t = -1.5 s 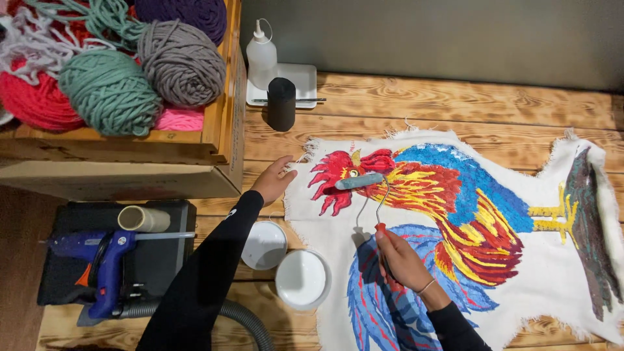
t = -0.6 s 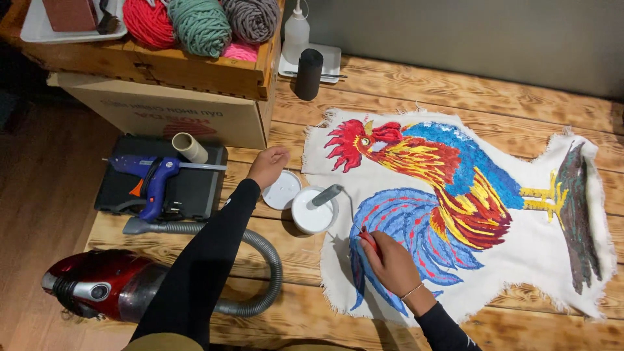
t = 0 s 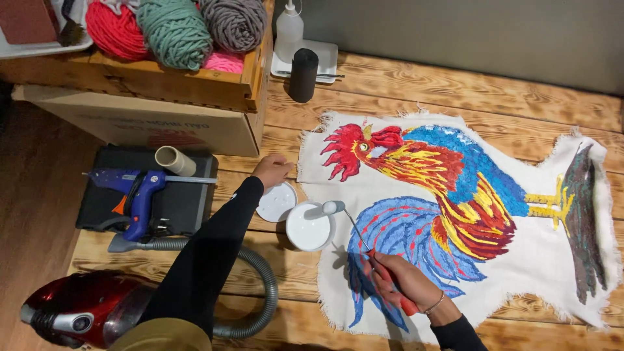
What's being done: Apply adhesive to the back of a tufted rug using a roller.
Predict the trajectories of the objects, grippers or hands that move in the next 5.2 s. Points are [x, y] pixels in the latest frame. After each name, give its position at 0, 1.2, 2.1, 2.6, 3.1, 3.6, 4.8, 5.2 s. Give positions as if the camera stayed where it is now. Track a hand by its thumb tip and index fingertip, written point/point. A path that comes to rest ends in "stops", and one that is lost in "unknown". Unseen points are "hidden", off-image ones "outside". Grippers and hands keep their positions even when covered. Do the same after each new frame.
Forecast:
small paint roller with red handle: [365, 246] [371, 192] [374, 189] [379, 195] [378, 191] [384, 185] [376, 177] [367, 174]
left hand: [293, 164]/[288, 162] [321, 177]/[311, 176] [319, 179]/[310, 178] [316, 185]/[300, 184] [314, 187]/[300, 183] [313, 189]/[298, 180] [310, 179]/[299, 170] [310, 181]/[285, 150]
right hand: [379, 251]/[367, 274] [375, 203]/[379, 216] [376, 200]/[380, 214] [382, 209]/[388, 218] [381, 206]/[389, 213] [383, 200]/[392, 208] [379, 187]/[385, 200] [369, 183]/[373, 196]

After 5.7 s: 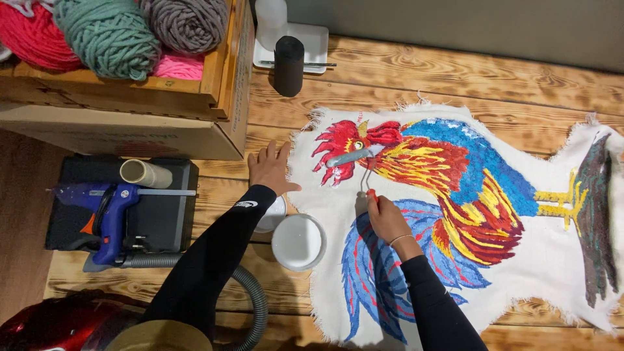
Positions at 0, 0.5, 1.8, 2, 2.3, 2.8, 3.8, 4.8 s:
small paint roller with red handle: [368, 183] [364, 187] [379, 193] [362, 179] [377, 178] [352, 177] [356, 190] [340, 186]
left hand: [299, 191]/[285, 143] [292, 194]/[293, 158] [297, 198]/[286, 166] stops
right hand: [369, 195]/[374, 209] [366, 200]/[372, 213] [388, 201]/[394, 208] [369, 188]/[379, 194] [382, 182]/[387, 183] [362, 187]/[368, 186] [357, 202]/[359, 218] [337, 200]/[342, 219]

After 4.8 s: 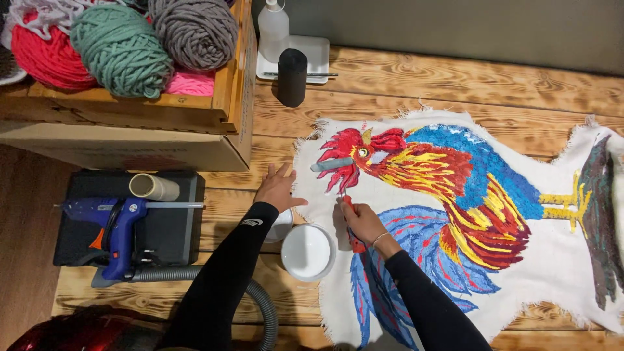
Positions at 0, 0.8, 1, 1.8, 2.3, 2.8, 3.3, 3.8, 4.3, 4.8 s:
small paint roller with red handle: [344, 192] [383, 197] [385, 179] [364, 162] [348, 171] [376, 188] [363, 197] [361, 202] [369, 214] [378, 217]
right hand: [343, 206]/[349, 224] [392, 210]/[391, 222] [399, 180]/[402, 187] [369, 165]/[382, 160] [358, 173]/[373, 169] [385, 192]/[394, 198] [370, 207]/[381, 219] [365, 212]/[374, 221] [371, 224]/[381, 233] [385, 226]/[396, 243]

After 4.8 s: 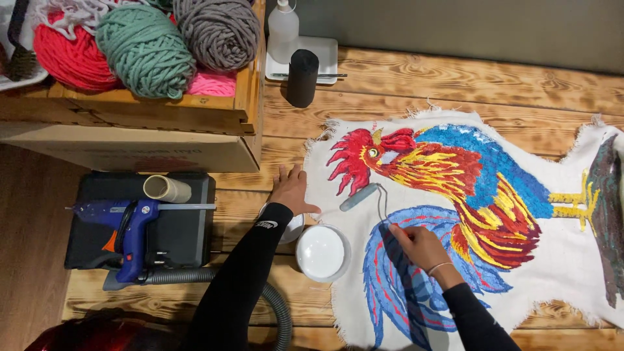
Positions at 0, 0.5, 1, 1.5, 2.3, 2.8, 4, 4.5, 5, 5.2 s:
small paint roller with red handle: [386, 218] [389, 198] [364, 178] [355, 163] [397, 187] [381, 164] [387, 194] [389, 192] [391, 188] [383, 181]
right hand: [394, 227]/[404, 244] [398, 206]/[405, 217] [371, 184]/[380, 200] [357, 168]/[366, 192] [403, 193]/[409, 215] [388, 174]/[391, 196] [388, 205]/[397, 219] [391, 199]/[393, 224] [396, 196]/[410, 221] [387, 187]/[400, 213]

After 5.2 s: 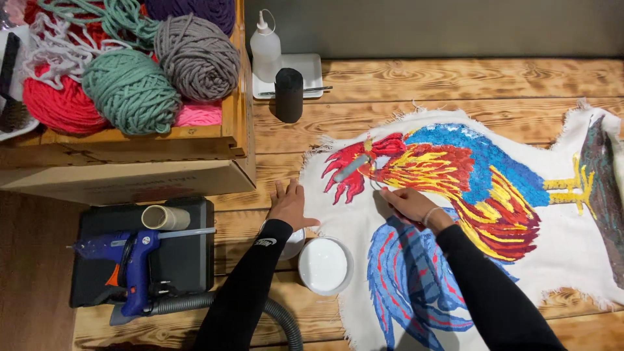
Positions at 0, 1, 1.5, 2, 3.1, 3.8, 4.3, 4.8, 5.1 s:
small paint roller with red handle: [377, 185] [376, 192] [362, 157] [385, 272] [400, 290] [446, 274] [429, 264] [419, 249] [427, 242]
left hand: [317, 225]/[297, 187] [316, 226]/[296, 187] [315, 227]/[296, 188] [296, 234]/[298, 220] [331, 298]/[324, 285] [341, 291]/[330, 284] [348, 297]/[348, 272] [343, 294]/[342, 271] [343, 295]/[342, 272]
right hand: [382, 191]/[398, 215] [381, 198]/[394, 221] [369, 164]/[366, 187] [404, 294]/[410, 294] [422, 294]/[408, 317] [460, 281]/[448, 299] [433, 277]/[431, 292] [422, 261]/[425, 270] [429, 251]/[428, 262]

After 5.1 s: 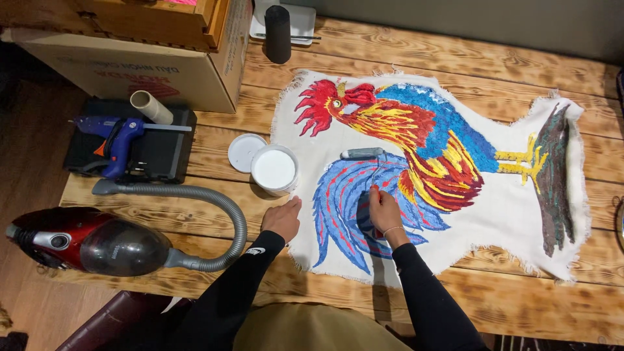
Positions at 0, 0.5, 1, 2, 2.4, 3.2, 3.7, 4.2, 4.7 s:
small paint roller with red handle: [374, 181] [368, 184] [384, 180] [389, 180] [376, 183] [381, 186] [365, 184] [353, 203] [343, 217]
right hand: [373, 188]/[374, 202] [367, 193]/[370, 205] [380, 187]/[380, 203] [386, 187]/[385, 199] [373, 188]/[373, 201] [379, 193]/[376, 211] [366, 191]/[369, 209] [357, 214]/[365, 222] [348, 226]/[357, 227]

